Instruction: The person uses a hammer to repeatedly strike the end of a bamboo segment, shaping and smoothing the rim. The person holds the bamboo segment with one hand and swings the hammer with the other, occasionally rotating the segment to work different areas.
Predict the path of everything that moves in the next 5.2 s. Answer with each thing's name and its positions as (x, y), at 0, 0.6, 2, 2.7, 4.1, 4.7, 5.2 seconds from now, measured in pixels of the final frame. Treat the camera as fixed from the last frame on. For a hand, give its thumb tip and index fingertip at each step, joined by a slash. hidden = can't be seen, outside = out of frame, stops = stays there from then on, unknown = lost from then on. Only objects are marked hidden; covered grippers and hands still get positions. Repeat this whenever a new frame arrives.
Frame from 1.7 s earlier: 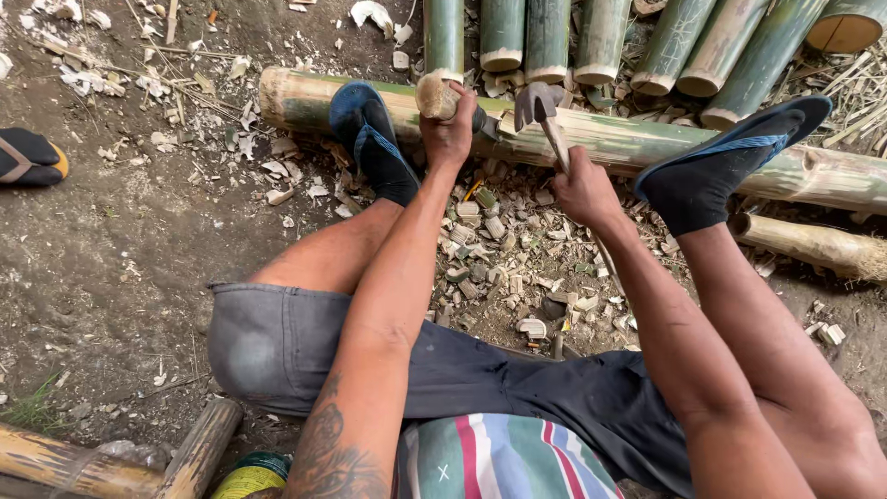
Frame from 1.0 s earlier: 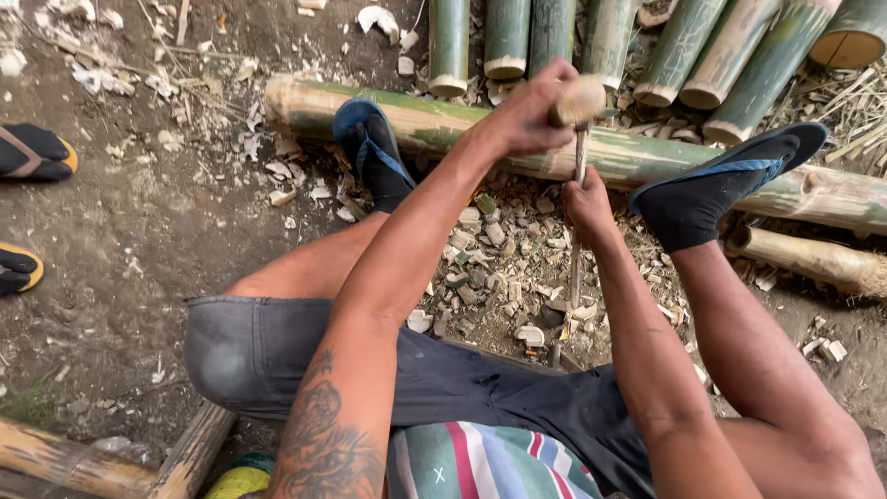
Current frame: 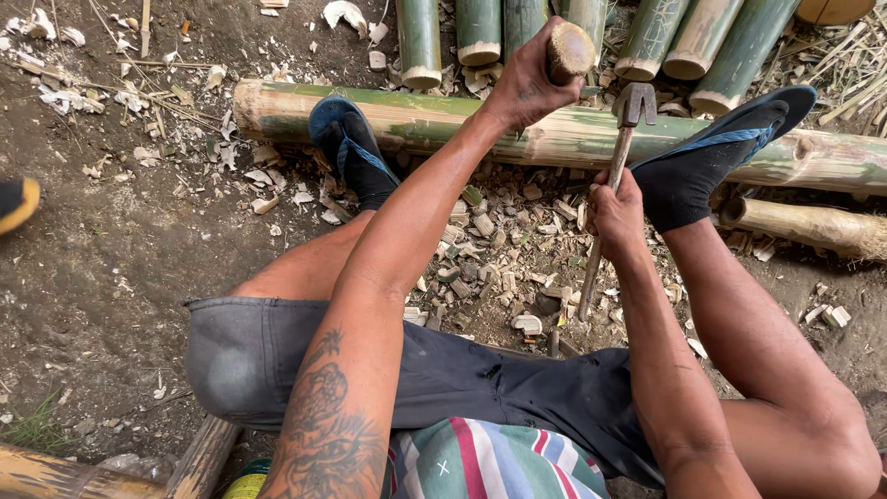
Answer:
claw hammer with wooden handle: (619, 150) (641, 138) (702, 128) (878, 165) (643, 140) (623, 170) (641, 163)
chisel with round wooden handle: (557, 67) (599, 82) (591, 105) (592, 104) (581, 111) (588, 107) (591, 114)
left hand: (580, 83)/(574, 24) (600, 125)/(617, 76) (587, 141)/(623, 89) (587, 134)/(607, 97) (568, 141)/(604, 91) (571, 139)/(606, 77) (576, 146)/(606, 102)
right hand: (595, 185)/(599, 178) (642, 178)/(647, 162) (677, 175)/(685, 161) (747, 166)/(757, 153) (631, 184)/(636, 177) (603, 195)/(609, 189) (630, 187)/(641, 175)

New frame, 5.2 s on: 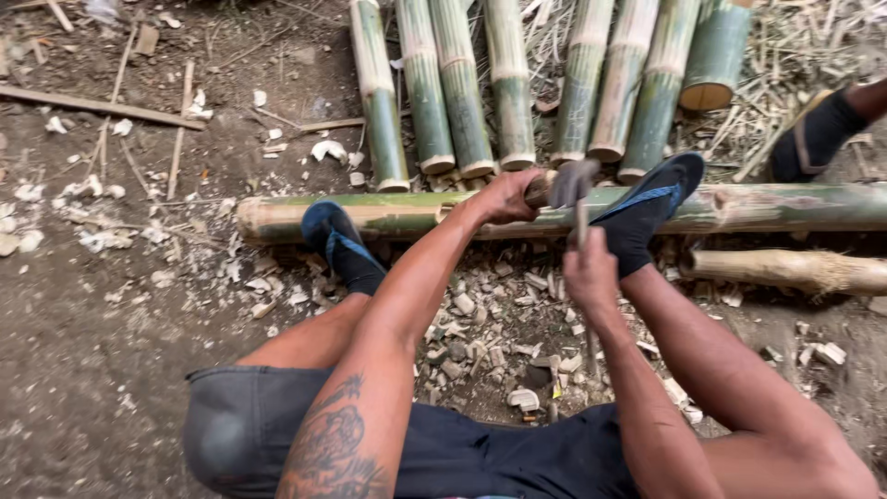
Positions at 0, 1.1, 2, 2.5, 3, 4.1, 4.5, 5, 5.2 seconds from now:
claw hammer with wooden handle: (581, 222) (595, 211) (580, 205) (555, 204) (552, 202) (563, 198) (597, 169) (641, 168) (541, 181)
chisel with round wooden handle: (538, 191) (533, 195) (527, 179) (515, 176) (514, 177) (474, 133) (494, 156) (513, 167) (502, 161)
left hand: (531, 218)/(547, 180) (531, 222)/(546, 184) (533, 170)/(541, 170) (514, 195)/(522, 167) (508, 205)/(522, 172) (503, 148)/(473, 101) (516, 175)/(503, 136) (521, 190)/(520, 151) (519, 186)/(518, 157)
right hand: (578, 242)/(584, 231) (586, 242)/(592, 239) (575, 233)/(589, 226) (551, 227)/(557, 220) (547, 233)/(551, 229) (553, 224)/(554, 220) (576, 185)/(581, 180) (568, 192)/(571, 182) (543, 213)/(551, 204)

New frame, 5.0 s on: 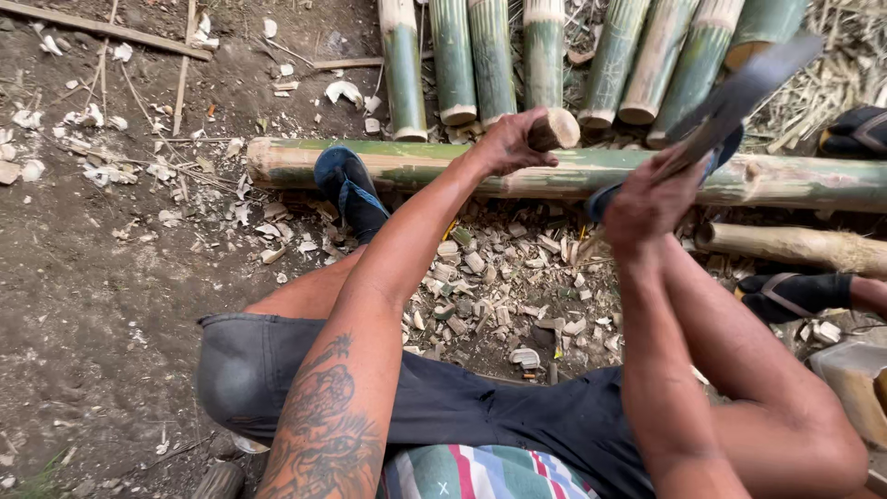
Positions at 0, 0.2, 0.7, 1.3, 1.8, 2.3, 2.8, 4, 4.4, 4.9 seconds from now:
claw hammer with wooden handle: (693, 146) (577, 152) (573, 162) (621, 146) (600, 138) (592, 143) (565, 176) (600, 151) (539, 22) (554, 0)
chisel with round wooden handle: (546, 133) (535, 126) (530, 135) (545, 130) (539, 120) (534, 118) (513, 148) (470, 87) (461, 73) (480, 78)
left hand: (552, 159)/(555, 116) (551, 155)/(553, 122) (552, 159)/(561, 112) (558, 160)/(556, 122) (551, 148)/(557, 96) (546, 148)/(548, 113) (519, 171)/(526, 142) (491, 76)/(458, 50) (489, 80)/(462, 59) (500, 86)/(483, 64)
right hand: (607, 166)/(612, 156) (576, 187)/(585, 178) (572, 196)/(588, 183) (618, 186)/(618, 180) (602, 176)/(615, 163) (599, 177)/(606, 166) (570, 201)/(579, 188) (592, 182)/(599, 169) (556, 90)/(562, 73) (554, 57)/(558, 47)

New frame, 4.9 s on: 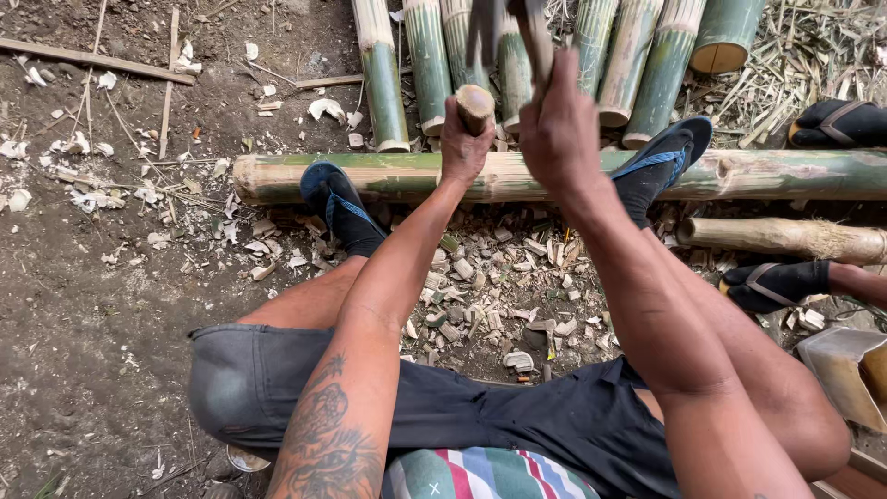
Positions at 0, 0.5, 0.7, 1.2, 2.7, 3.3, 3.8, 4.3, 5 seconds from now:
claw hammer with wooden handle: (538, 49) (545, 52) (514, 125) (521, 131) (552, 155) (554, 103) (525, 139) (527, 114) (588, 118)
chisel with round wooden handle: (473, 115) (478, 123) (484, 124) (488, 127) (465, 116) (460, 137) (451, 136) (474, 159) (484, 165)
left hand: (491, 122)/(474, 102) (498, 131)/(480, 111) (505, 133)/(495, 117) (512, 134)/(495, 104) (488, 123)/(470, 101) (486, 138)/(455, 114) (481, 143)/(457, 121) (493, 160)/(478, 140) (507, 174)/(488, 143)
right hand: (541, 98)/(544, 90) (552, 113)/(557, 105) (534, 151)/(540, 142) (549, 148)/(555, 133) (555, 187)/(564, 166) (552, 145)/(566, 128) (541, 175)/(547, 155) (554, 154)/(558, 150) (565, 157)/(561, 164)

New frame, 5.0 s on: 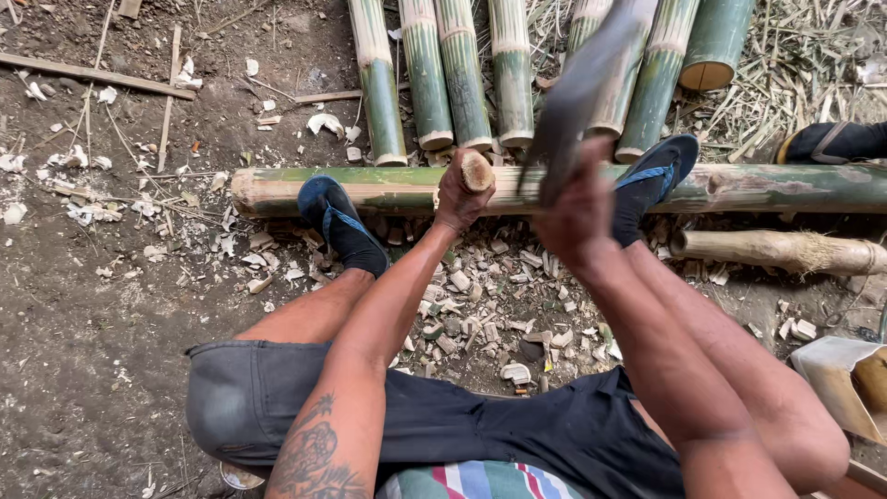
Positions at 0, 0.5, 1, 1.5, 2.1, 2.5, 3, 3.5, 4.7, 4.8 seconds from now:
claw hammer with wooden handle: (571, 132) (607, 109) (533, 194) (544, 195) (552, 159) (579, 141) (533, 184) (534, 185) (518, 201) (520, 204)
chisel with round wooden handle: (473, 176) (474, 177) (469, 192) (451, 154) (465, 183) (473, 188) (418, 164) (456, 169) (472, 207) (479, 212)
left hand: (495, 185)/(476, 155) (492, 184)/(478, 161) (485, 195)/(466, 170) (479, 158)/(460, 136) (484, 185)/(476, 166) (491, 195)/(482, 170) (446, 170)/(430, 151) (475, 173)/(469, 156) (488, 210)/(492, 202) (496, 204)/(493, 192)
right hand: (550, 169)/(546, 175) (567, 148)/(566, 147) (541, 222)/(549, 205) (545, 220)/(556, 212) (546, 193)/(552, 190) (585, 174)/(593, 169) (539, 219)/(549, 206) (536, 216)/(544, 209) (526, 236)/(532, 228) (528, 232)/(532, 227)

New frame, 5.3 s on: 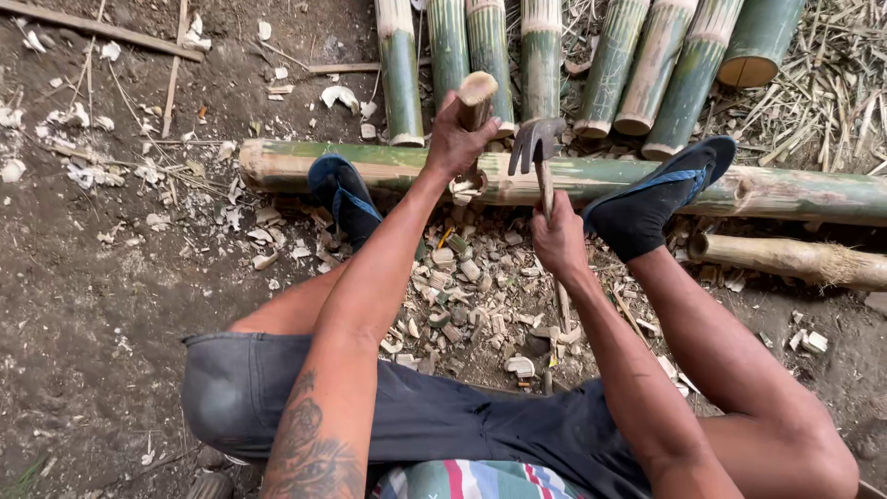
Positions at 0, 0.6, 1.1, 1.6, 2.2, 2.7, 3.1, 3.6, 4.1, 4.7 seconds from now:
claw hammer with wooden handle: (545, 183) (541, 115) (509, 130) (514, 140) (584, 149) (540, 141) (659, 120) (559, 167) (570, 167) (499, 172)
chisel with round wooden handle: (473, 105) (481, 112) (477, 129) (470, 128) (487, 113) (483, 131) (488, 142) (498, 133) (475, 154) (466, 168)
left hand: (497, 126)/(483, 98) (499, 130)/(487, 93) (499, 134)/(490, 108) (485, 146)/(477, 129) (511, 132)/(497, 91) (499, 147)/(496, 102) (497, 161)/(495, 120) (519, 167)/(509, 127) (497, 166)/(485, 139) (487, 177)/(483, 155)
right hand: (543, 215)/(546, 213) (544, 149)/(548, 137) (535, 143)/(533, 146) (528, 178)/(535, 171) (575, 180)/(575, 176) (551, 165)/(544, 155) (645, 128)/(610, 119) (551, 206)/(558, 194) (555, 196)/(566, 192) (520, 192)/(524, 183)

